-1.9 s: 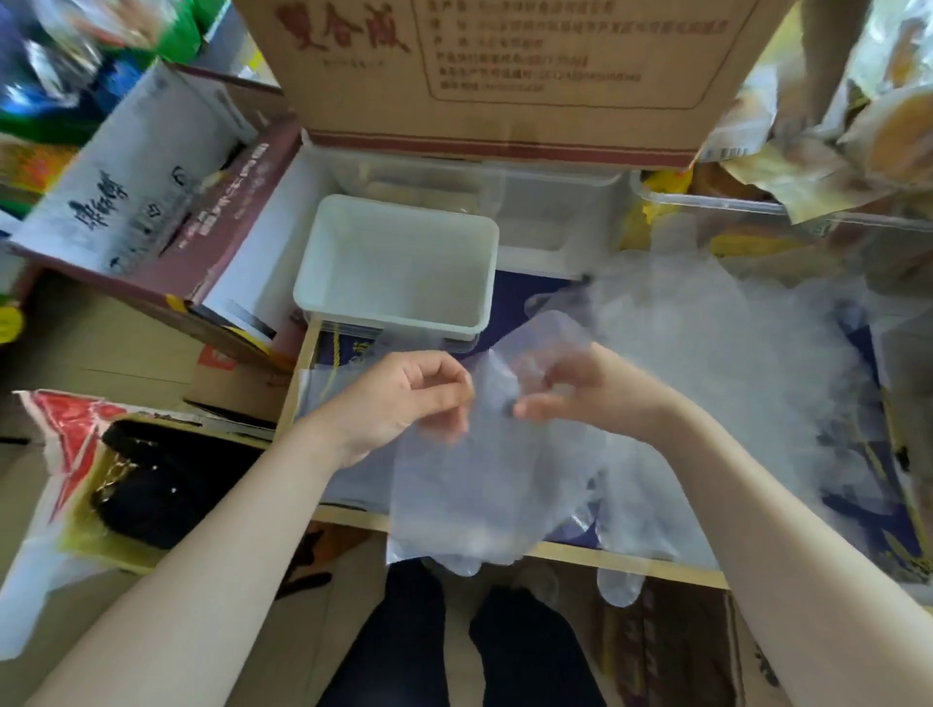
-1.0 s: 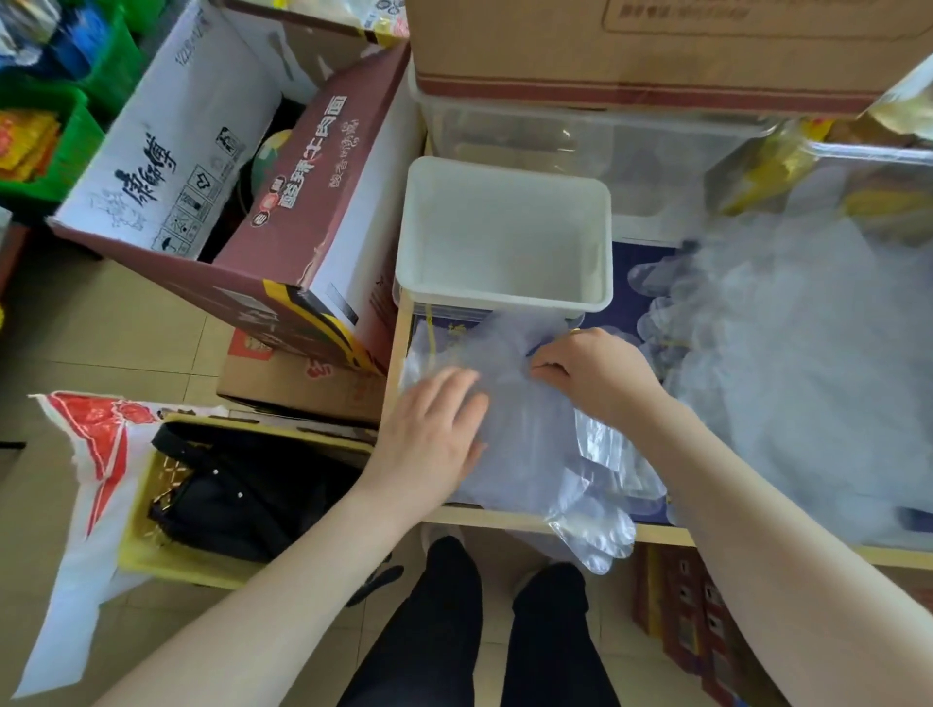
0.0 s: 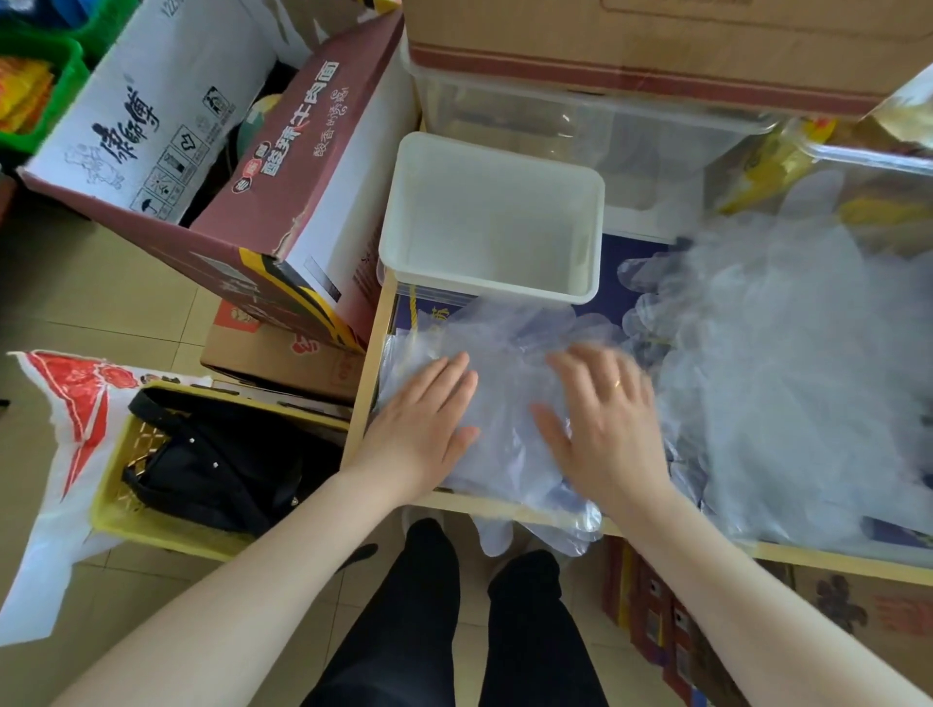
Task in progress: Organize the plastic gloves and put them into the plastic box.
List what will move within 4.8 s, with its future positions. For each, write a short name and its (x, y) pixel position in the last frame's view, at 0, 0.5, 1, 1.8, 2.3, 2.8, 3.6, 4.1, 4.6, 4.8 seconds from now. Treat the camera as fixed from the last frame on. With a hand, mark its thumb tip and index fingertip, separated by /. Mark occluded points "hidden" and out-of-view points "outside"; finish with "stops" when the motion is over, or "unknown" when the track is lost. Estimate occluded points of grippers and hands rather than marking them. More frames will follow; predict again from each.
stack of clear plastic gloves: (496, 415) (496, 415) (496, 415) (496, 415) (496, 415) (454, 416) (458, 429) (473, 446) (523, 446) (532, 445)
clear plastic glove: (507, 415) (511, 415) (507, 425) (477, 433) (477, 421) hidden hidden hidden hidden hidden
left hand: (483, 416)/(472, 358) (476, 455)/(472, 392) (441, 415)/(459, 399) (393, 427)/(408, 401) (416, 454)/(410, 424) (448, 345)/(449, 318) (398, 370)/(368, 326) (414, 389)/(386, 327) (477, 348)/(496, 361) (472, 361)/(490, 363)
right hand: (539, 398)/(554, 360) (497, 493)/(497, 472) (579, 433)/(553, 429) (486, 422)/(503, 361) (541, 337)/(539, 343) (509, 303)/(499, 310) (458, 358)/(440, 312) (460, 381)/(453, 363) (564, 370)/(567, 369) (571, 360)/(583, 325)

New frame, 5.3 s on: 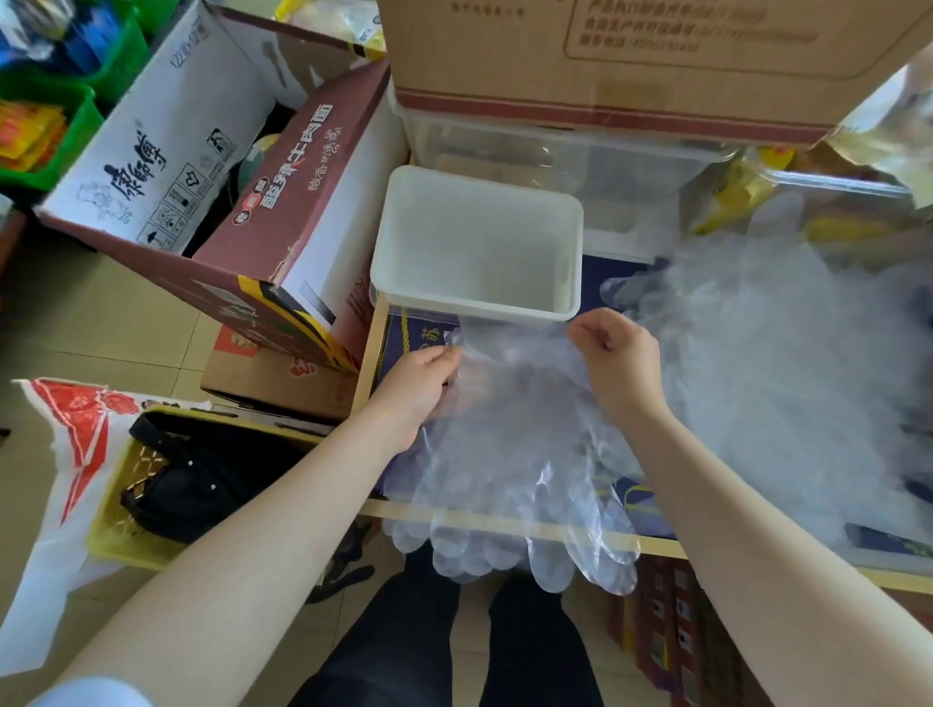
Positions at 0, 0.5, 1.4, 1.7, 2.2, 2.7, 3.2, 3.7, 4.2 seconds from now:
stack of clear plastic gloves: (513, 452) (504, 442) (489, 392) (470, 400) (487, 444) (435, 429) (446, 421) (441, 399) (427, 429)
left hand: (463, 345)/(477, 355) (472, 319)/(475, 343) (448, 376)/(468, 372) (435, 394)/(450, 374) (451, 382)/(452, 364) (390, 385)/(403, 385) (371, 376)/(393, 381) (354, 359)/(370, 372) (339, 376)/(328, 421)
right hand: (576, 332)/(569, 336) (558, 339)/(550, 351) (544, 342)/(548, 327) (539, 384)/(542, 391) (518, 376)/(529, 387) (402, 428)/(437, 353) (374, 482)/(410, 387) (470, 502)/(433, 437) (431, 447)/(461, 377)

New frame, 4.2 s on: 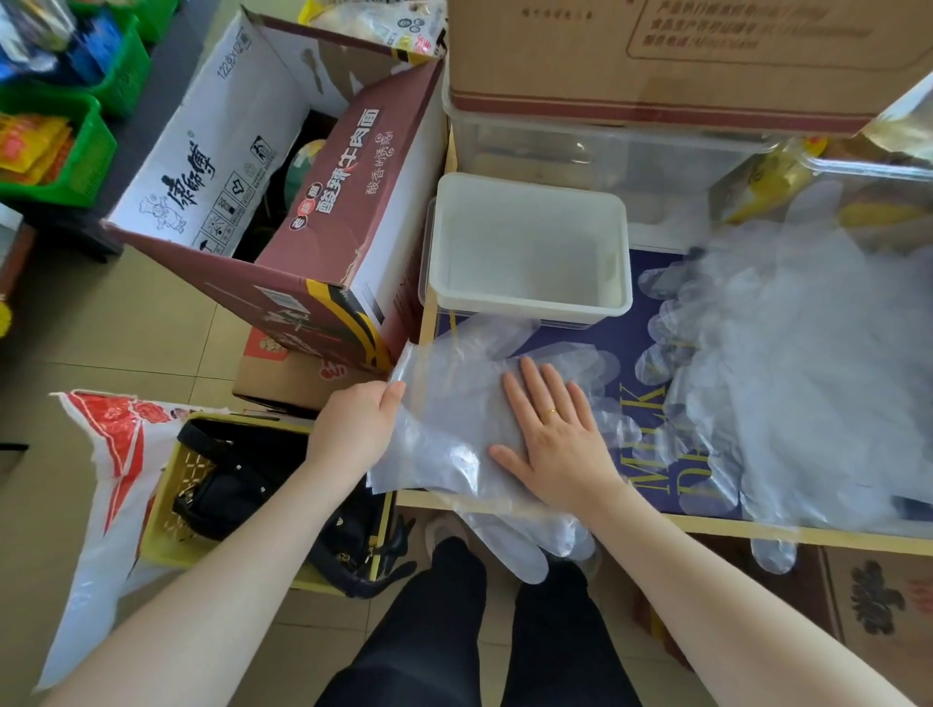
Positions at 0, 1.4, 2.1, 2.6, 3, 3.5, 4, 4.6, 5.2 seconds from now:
clear plastic glove: hidden (838, 441) (753, 398) (719, 373) (672, 333) (562, 381) (526, 384) (488, 453) (474, 441)
left hand: (397, 375)/(389, 420) (852, 384)/(854, 375) (742, 339)/(745, 344) (629, 277)/(641, 297) (605, 254)/(629, 272) (510, 320)/(523, 322) (411, 304)/(468, 331) (432, 402)/(449, 402) (400, 381)/(398, 391)
right hand: (491, 440)/(511, 372) (831, 396)/(834, 399) (753, 321)/(741, 280) (817, 296)/(791, 294) (800, 271)/(815, 209) (606, 267)/(609, 275) (570, 296)/(559, 299) (492, 405)/(483, 355) (495, 356)/(486, 324)

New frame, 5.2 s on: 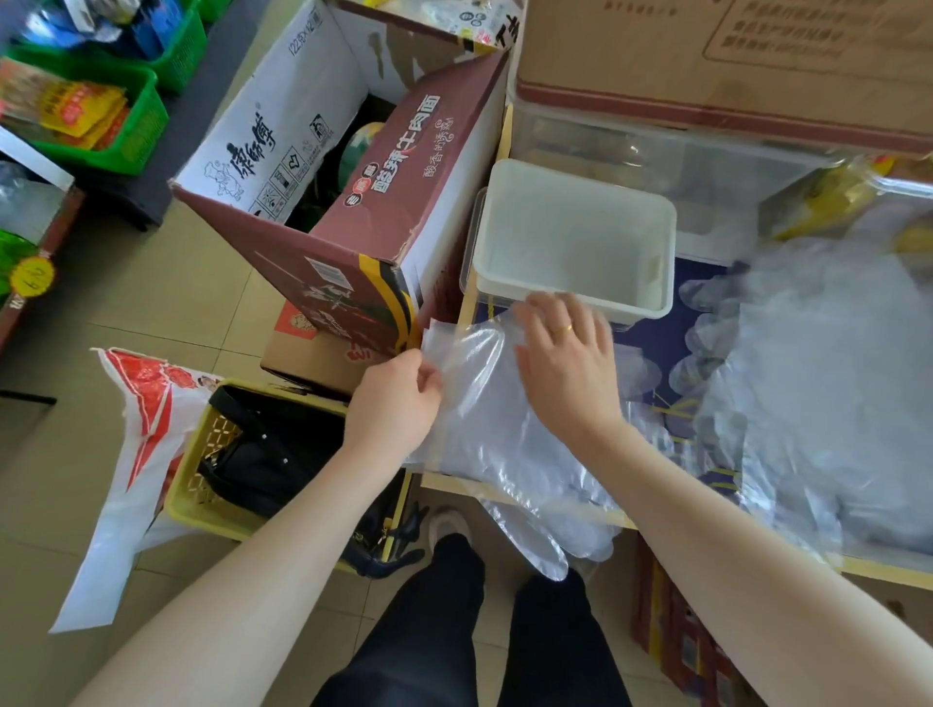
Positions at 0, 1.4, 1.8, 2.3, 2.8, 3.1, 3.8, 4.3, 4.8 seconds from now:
clear plastic glove: hidden (768, 413) (847, 389) (705, 360) (608, 361) (533, 416) (499, 415) (522, 414) hidden
left hand: (436, 363)/(432, 373) (681, 401)/(679, 391) (824, 344)/(812, 337) (661, 319)/(685, 309) (586, 304)/(604, 308) (500, 368)/(519, 368) (454, 329)/(443, 337) (502, 372)/(514, 345) (529, 407)/(530, 381)
right hand: (531, 348)/(526, 315) (807, 403)/(801, 408) (884, 357)/(901, 367) (783, 305)/(803, 310) (548, 438)/(551, 403) (542, 362)/(542, 304) (499, 390)/(517, 361) (516, 393)/(549, 356) (736, 378)/(732, 354)

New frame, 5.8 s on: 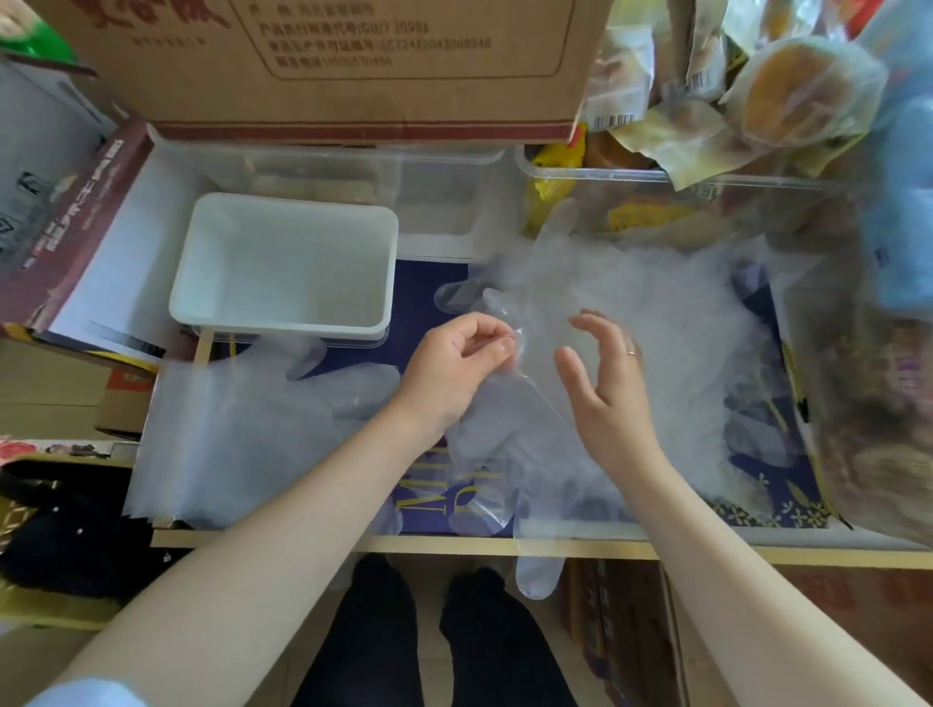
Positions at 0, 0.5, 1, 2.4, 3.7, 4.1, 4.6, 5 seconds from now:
clear plastic glove: (525, 401) (511, 400) (634, 265) (278, 387) (244, 445) (252, 446) (236, 452) (235, 453)
left hand: (508, 341)/(516, 340) (476, 342)/(473, 350) (576, 264)/(546, 256) (181, 343)/(223, 316) (168, 357)/(184, 371) (175, 364)/(187, 371) (169, 387)/(183, 387) (163, 380)/(177, 376)
right hand: (553, 344)/(560, 319) (604, 345)/(627, 334) (608, 325)/(610, 349) (352, 330)/(366, 362) (272, 354)/(284, 380) (309, 396)/(324, 398) (268, 402)/(294, 368) (274, 378)/(283, 384)

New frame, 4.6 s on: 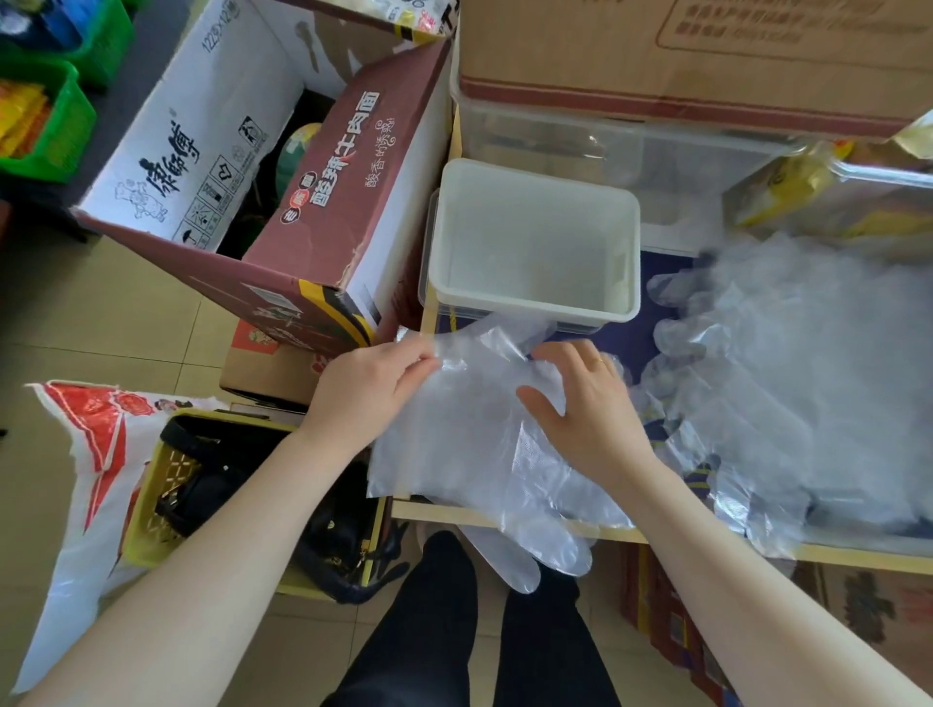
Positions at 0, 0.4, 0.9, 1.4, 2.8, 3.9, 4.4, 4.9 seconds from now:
stack of clear plastic gloves: (496, 445) (496, 445) (496, 445) (485, 427) (489, 417) (478, 438) (563, 470) (569, 427)
left hand: (437, 359)/(430, 359) (432, 352)/(428, 348) (424, 342)/(404, 317) (426, 372)/(415, 391) (407, 406)/(426, 435) (405, 399)/(422, 392) (505, 335)/(474, 389) (531, 362)/(522, 335)
right hand: (519, 382)/(532, 350) (510, 357)/(518, 364) (474, 435)/(483, 360) (462, 425)/(499, 347) (497, 429)/(468, 411) (420, 485)/(443, 394) (616, 414)/(608, 415) (619, 409)/(624, 424)

